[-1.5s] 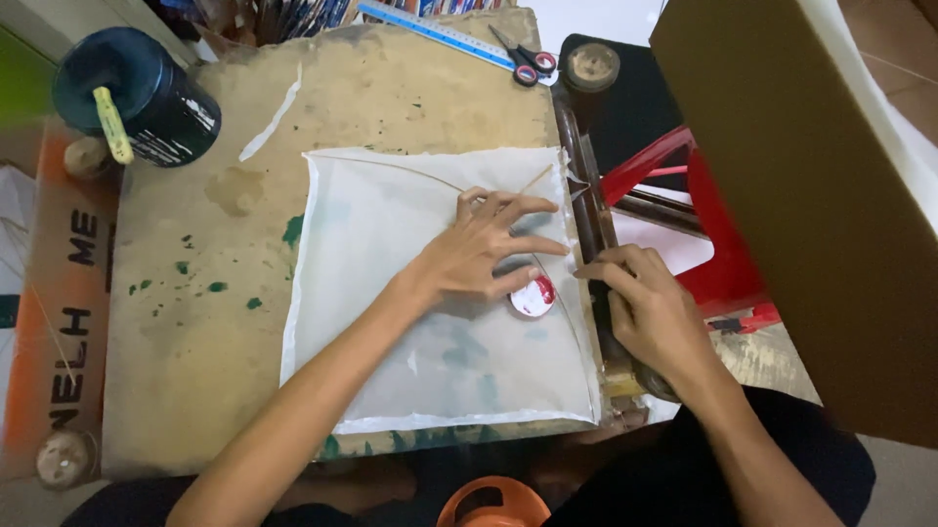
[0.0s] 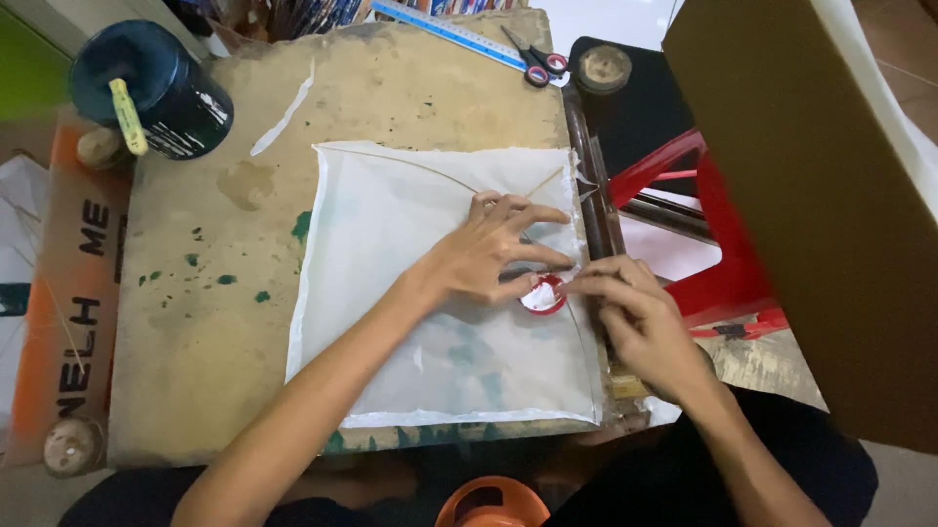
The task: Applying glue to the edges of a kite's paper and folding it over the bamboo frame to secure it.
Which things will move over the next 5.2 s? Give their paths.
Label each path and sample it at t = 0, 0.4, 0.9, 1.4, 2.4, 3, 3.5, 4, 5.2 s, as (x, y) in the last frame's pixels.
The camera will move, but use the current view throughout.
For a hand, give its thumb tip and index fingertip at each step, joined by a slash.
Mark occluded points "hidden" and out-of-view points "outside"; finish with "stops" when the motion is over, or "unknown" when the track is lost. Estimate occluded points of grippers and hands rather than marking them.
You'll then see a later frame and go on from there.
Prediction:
small red cap of white glue: (542, 294) (543, 301) (538, 310) (537, 312) (537, 306) (523, 305) (518, 300) stops
left hand: (533, 282)/(564, 264) (540, 285)/(565, 268) (534, 297)/(565, 269) (534, 296)/(564, 266) (544, 288)/(550, 264) (513, 329)/(534, 265) (530, 344)/(560, 285) (558, 370)/(586, 334) (552, 381)/(585, 348)
right hand: (605, 305)/(564, 293) (623, 309)/(592, 303) (624, 311)/(605, 316) (618, 316)/(600, 326) (549, 335)/(561, 263) (560, 335)/(532, 305) (636, 331)/(595, 309) (626, 334)/(591, 322) (631, 335)/(606, 339)

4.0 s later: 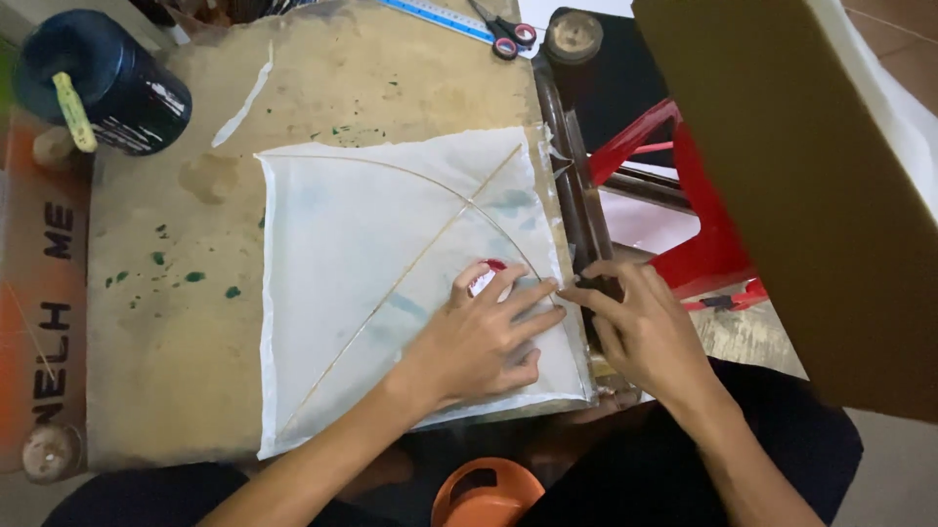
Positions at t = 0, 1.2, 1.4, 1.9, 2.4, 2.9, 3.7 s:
left hand: (535, 352)/(562, 315) (530, 364)/(562, 329) (532, 364)/(563, 329) (496, 305)/(491, 249) (562, 340)/(564, 323) (557, 353)/(571, 334) (558, 368)/(574, 347)
right hand: (605, 312)/(568, 302) (610, 313)/(585, 319) (595, 304)/(568, 304) (539, 297)/(512, 299) (627, 337)/(582, 314) (612, 333)/(581, 318) (625, 352)/(586, 341)

